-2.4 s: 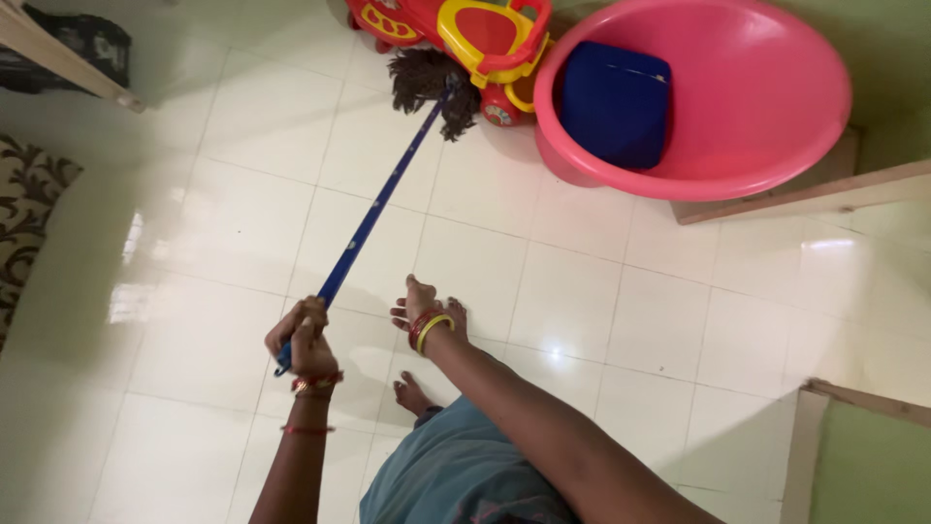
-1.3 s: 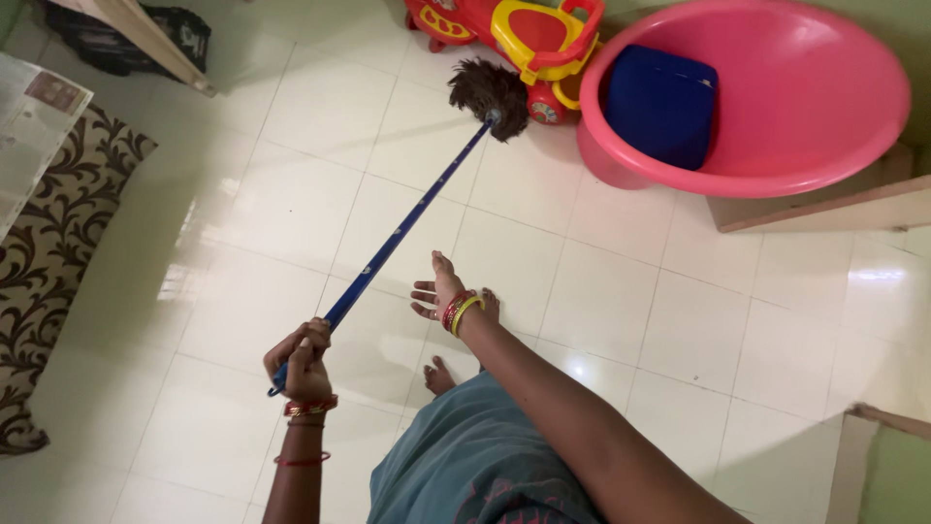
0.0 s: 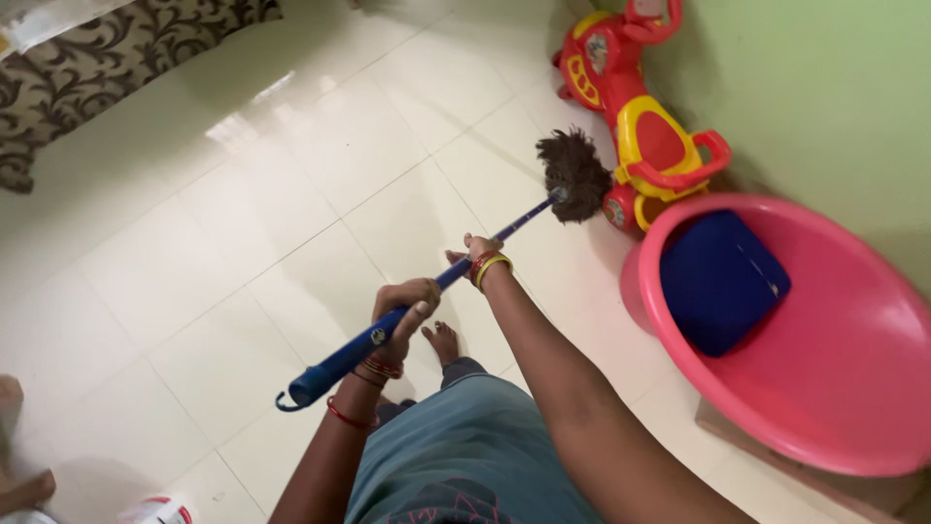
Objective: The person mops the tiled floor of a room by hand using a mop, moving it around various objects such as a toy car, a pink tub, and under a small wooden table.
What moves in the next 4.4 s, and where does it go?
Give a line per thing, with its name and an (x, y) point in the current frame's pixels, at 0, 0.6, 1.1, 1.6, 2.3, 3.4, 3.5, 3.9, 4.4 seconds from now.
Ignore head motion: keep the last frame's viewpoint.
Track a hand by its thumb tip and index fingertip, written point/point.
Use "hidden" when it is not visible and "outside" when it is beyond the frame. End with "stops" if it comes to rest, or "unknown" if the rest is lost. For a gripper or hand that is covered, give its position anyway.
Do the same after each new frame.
blue-handled string mop: (465, 265) (382, 320) (293, 424) outside outside outside outside outside outside
left hand: (425, 304)/(420, 315) (323, 424)/(323, 433) outside outside outside outside outside outside outside
right hand: (468, 238)/(470, 242) (388, 299)/(384, 303) (304, 395)/(307, 391) outside/(235, 523) outside outside outside outside outside

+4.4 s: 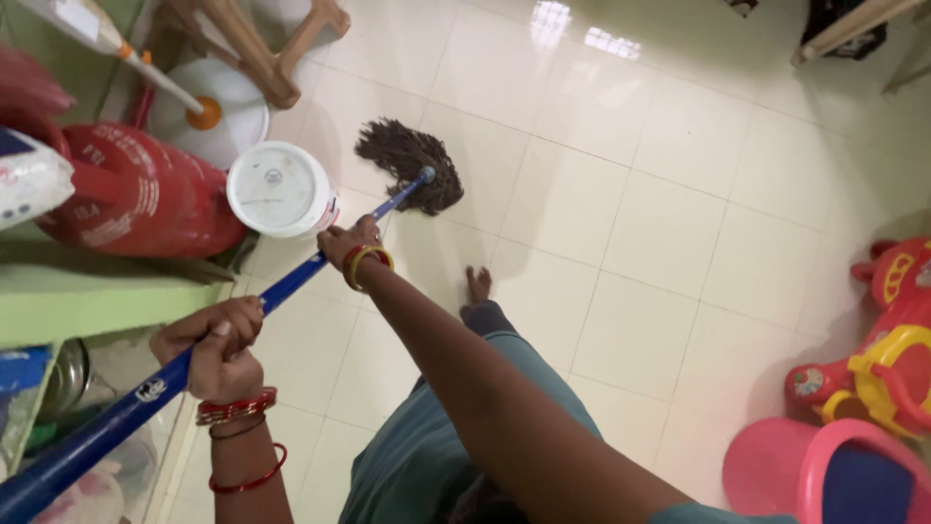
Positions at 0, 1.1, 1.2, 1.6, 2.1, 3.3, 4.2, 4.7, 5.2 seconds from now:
blue-handled string mop: (313, 265) (598, 279) (624, 282) (701, 287) (749, 289) (841, 335) (788, 387) (768, 416) (669, 425)
left hand: (224, 333)/(223, 358) (601, 316)/(593, 321) (639, 324)/(624, 324) (729, 318)/(715, 322) (754, 311)/(739, 316) (910, 293)/(879, 293) (826, 353)/(805, 384) (801, 421)/(763, 446) (673, 499)/outside
right hand: (330, 240)/(329, 246) (571, 277)/(570, 272) (593, 281)/(594, 274) (663, 259)/(653, 271) (712, 242)/(680, 267) (784, 292)/(749, 301) (733, 349)/(733, 353) (716, 374)/(704, 384) (617, 372)/(620, 376)

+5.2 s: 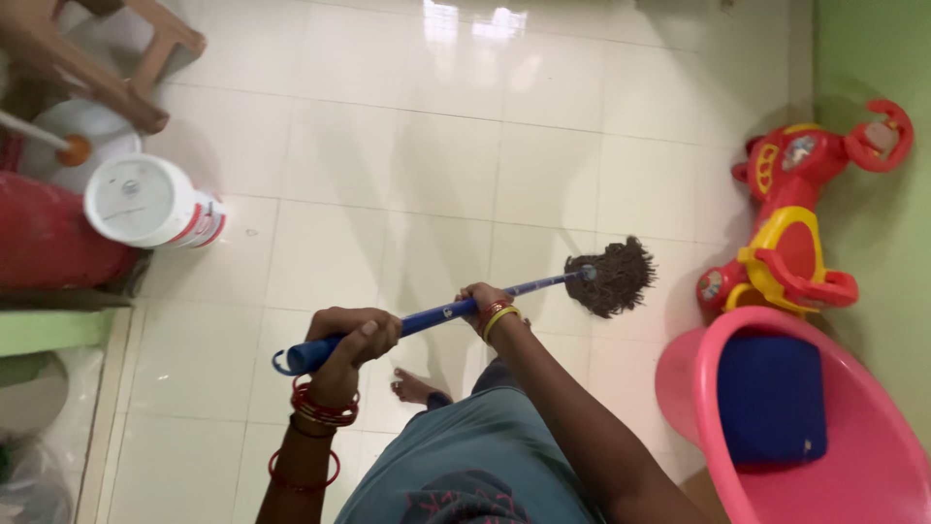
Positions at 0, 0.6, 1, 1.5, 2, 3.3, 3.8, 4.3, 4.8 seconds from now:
blue-handled string mop: (473, 306) (290, 361) (182, 363) (140, 301) (136, 250) outside outside outside (10, 387)
white lidded bucket with red label: (151, 204) (151, 204) (151, 204) (151, 204) (151, 204) (151, 204) (93, 219) (81, 177) (88, 151)
left hand: (371, 323)/(362, 357) (74, 504)/outside outside (39, 399)/(30, 410) (111, 319)/(99, 331) outside outside outside outside
right hand: (468, 289)/(474, 294) (305, 340)/(341, 328) (212, 354)/(277, 312) (177, 304)/(195, 299) (162, 252)/(181, 223) (93, 441)/(105, 441) (57, 401)/(82, 404) (79, 361)/(84, 362) (81, 330)/(96, 332)

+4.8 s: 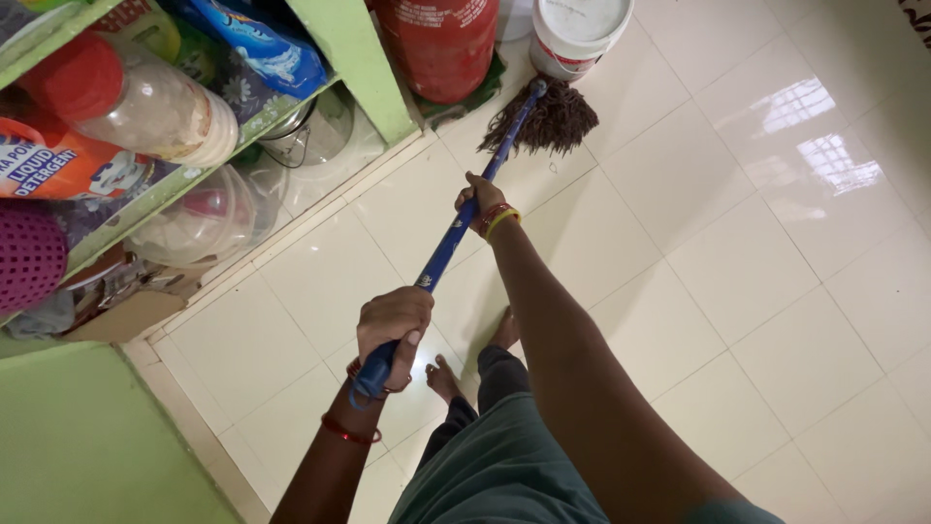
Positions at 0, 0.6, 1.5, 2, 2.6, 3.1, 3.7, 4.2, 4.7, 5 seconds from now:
blue-handled string mop: (465, 215) (451, 245) (469, 192) (440, 206) (543, 170) (606, 174) (446, 269) (349, 312) (351, 324) (411, 339)
left hand: (419, 326)/(413, 338) (411, 399)/(413, 401) (455, 310)/(441, 317) (313, 313)/(312, 320) (502, 229)/(490, 249) (599, 257)/(591, 260) (393, 389)/(396, 387) (239, 480)/(239, 495) (205, 505)/(198, 509) (274, 511)/(263, 510)
right hand: (468, 173)/(474, 185) (446, 215)/(461, 200) (460, 158)/(460, 164) (433, 189)/(435, 194) (543, 151)/(547, 149) (587, 174)/(595, 171) (436, 247)/(450, 245) (354, 304)/(350, 289) (346, 281)/(351, 279) (397, 299)/(399, 295)

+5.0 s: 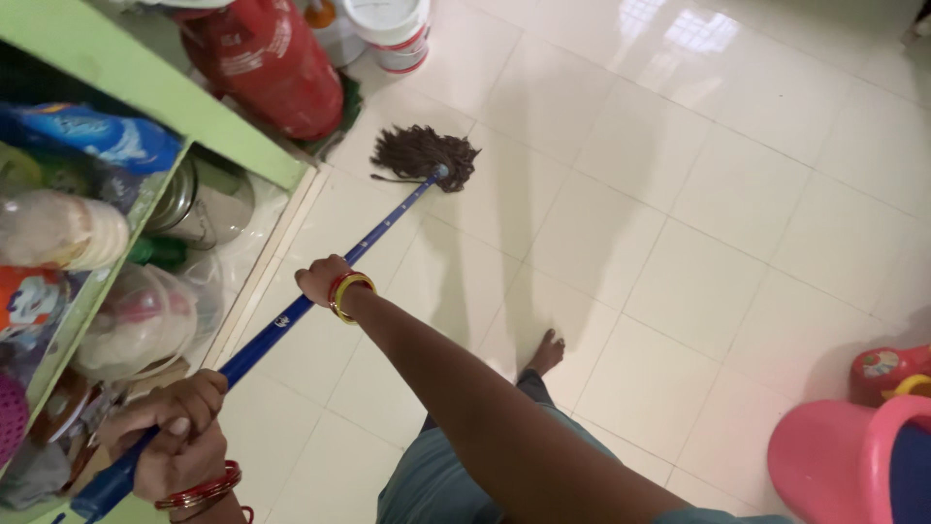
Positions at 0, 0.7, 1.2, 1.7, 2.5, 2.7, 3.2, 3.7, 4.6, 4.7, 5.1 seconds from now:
blue-handled string mop: (313, 295) (475, 229) (590, 222) (691, 205) (772, 251) (797, 259) (880, 303) (928, 296) (745, 298) (719, 292) (612, 271)
left hand: (181, 428)/(181, 439) (422, 296)/(397, 319) (542, 243)/(521, 261) (668, 186)/(654, 187) (798, 173)/(774, 167) (840, 183)/(818, 174) outside/(919, 250) outside (760, 283)/(755, 294) (721, 284)/(707, 297) (539, 323)/(551, 296)
right hand: (314, 287)/(318, 285) (452, 224)/(449, 222) (557, 213)/(555, 225) (657, 203)/(650, 216) (732, 265)/(729, 275) (744, 265)/(740, 263) (805, 305)/(817, 309) (842, 295)/(831, 293) (704, 289)/(701, 293) (674, 279)/(671, 284) (568, 258)/(568, 263)

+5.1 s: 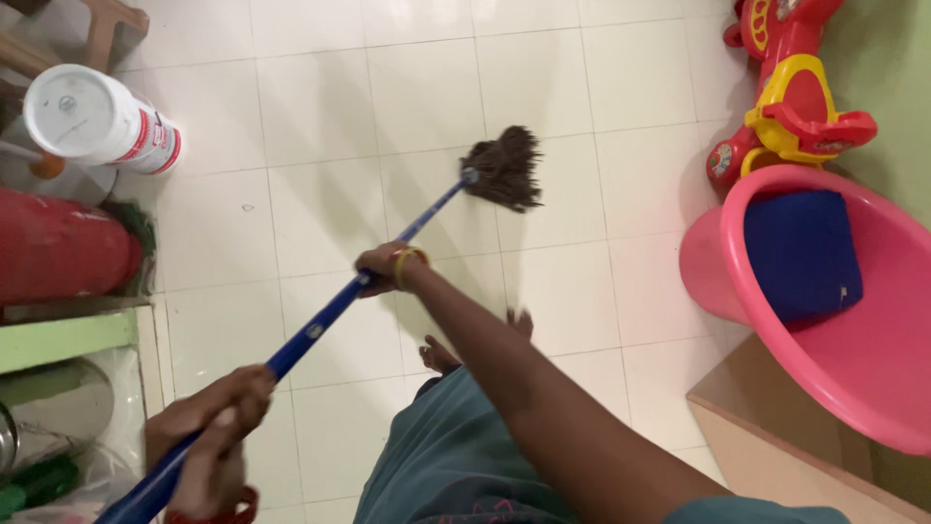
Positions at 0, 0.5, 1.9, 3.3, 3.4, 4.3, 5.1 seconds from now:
blue-handled string mop: (364, 277) (337, 310) (581, 294) (563, 304) (572, 303) (630, 310) (550, 305)
pink plastic tub with blue cushion: (822, 298) (822, 298) (822, 298) (822, 298) (822, 298) (831, 296) (747, 273)
left hand: (224, 419)/(245, 374) (130, 464)/(134, 493) (557, 298)/(546, 319) (603, 292)/(608, 294) (598, 288)/(607, 294) (627, 300)/(636, 304) (528, 295)/(535, 312)
right hand: (353, 273)/(358, 277) (332, 294)/(334, 303) (584, 272)/(579, 286) (662, 286)/(638, 289) (711, 303)/(691, 302) (814, 389)/(803, 390) (638, 294)/(637, 285)

